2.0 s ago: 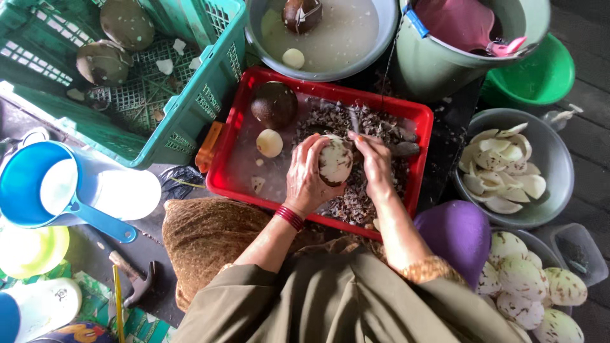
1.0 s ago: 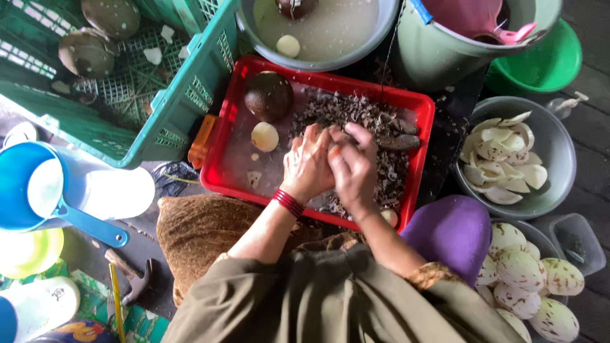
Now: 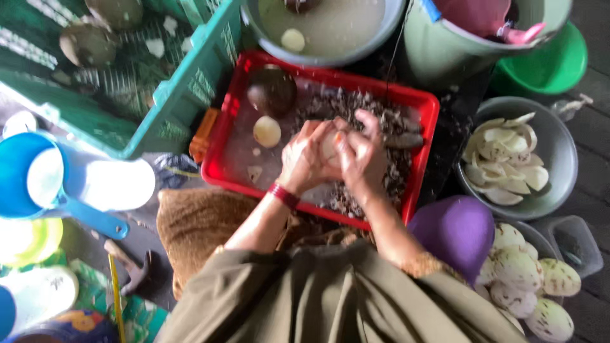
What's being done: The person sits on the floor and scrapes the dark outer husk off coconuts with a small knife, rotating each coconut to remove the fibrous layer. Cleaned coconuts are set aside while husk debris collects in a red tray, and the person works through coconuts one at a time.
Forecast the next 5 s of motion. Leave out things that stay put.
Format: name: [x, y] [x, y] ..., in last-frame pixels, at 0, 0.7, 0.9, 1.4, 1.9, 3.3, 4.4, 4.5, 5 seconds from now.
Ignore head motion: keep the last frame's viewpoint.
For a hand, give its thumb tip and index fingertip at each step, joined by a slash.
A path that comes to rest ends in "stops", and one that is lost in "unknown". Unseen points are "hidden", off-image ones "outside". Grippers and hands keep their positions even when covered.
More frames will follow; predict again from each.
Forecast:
small metal knife: [351, 113] [339, 112] [354, 119] [359, 120] hidden hidden [353, 113] [354, 114] [345, 120]
left hand: [351, 169]/[336, 121] [342, 173]/[336, 125] [340, 181]/[330, 122] [346, 182]/[335, 131] [346, 167]/[330, 127] [351, 162]/[331, 126] [344, 181]/[311, 124] [346, 177]/[323, 122] [342, 179]/[325, 122]
right hand: [343, 130]/[346, 128] [346, 131]/[346, 127] [362, 129]/[352, 125] [353, 128]/[353, 123] [343, 137]/[348, 120] [339, 142]/[343, 131] [363, 129]/[353, 123] [360, 132]/[350, 126] [347, 143]/[346, 133]

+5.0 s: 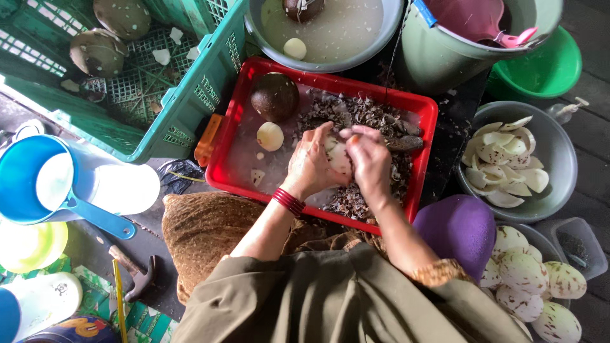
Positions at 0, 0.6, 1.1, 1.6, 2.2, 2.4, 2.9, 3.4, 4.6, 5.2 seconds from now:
left hand: [344, 182]/[327, 125] [343, 178]/[330, 131] [344, 185]/[341, 130] [347, 175]/[343, 129] [347, 181]/[340, 131] [345, 181]/[343, 126] [348, 177]/[339, 129] [348, 180]/[341, 129] [347, 180]/[340, 131] [347, 176]/[334, 124]
right hand: [349, 146]/[348, 136] [348, 134]/[343, 131] [357, 128]/[346, 128] [348, 131]/[342, 128] [348, 143]/[346, 138] [360, 131]/[350, 131] [350, 126]/[342, 122] [352, 137]/[350, 128] [354, 126]/[345, 125] [359, 142]/[353, 141]

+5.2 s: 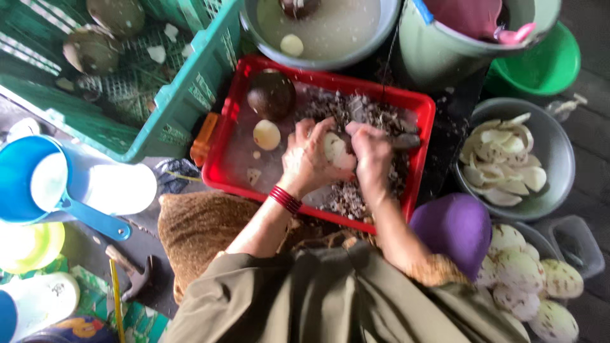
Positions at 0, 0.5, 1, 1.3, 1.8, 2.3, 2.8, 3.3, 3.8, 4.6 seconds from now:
small metal knife: hidden hidden [344, 114] [342, 115] [342, 117] [342, 119] [343, 118] [343, 116] [350, 119] [360, 122]
left hand: [344, 176]/[331, 125] [347, 179]/[335, 132] [345, 176]/[336, 130] [345, 175]/[339, 131] [347, 176]/[335, 124] [344, 177]/[338, 130] [342, 178]/[342, 128] [346, 176]/[337, 130] [350, 170]/[327, 132] [350, 181]/[347, 126]
right hand: [357, 142]/[350, 142] [350, 135]/[347, 127] [345, 130]/[337, 129] [349, 133]/[342, 141] [351, 134]/[345, 127] [346, 131]/[341, 135] [354, 120]/[343, 128] [349, 125]/[343, 127] [344, 139]/[343, 137] [362, 135]/[350, 136]

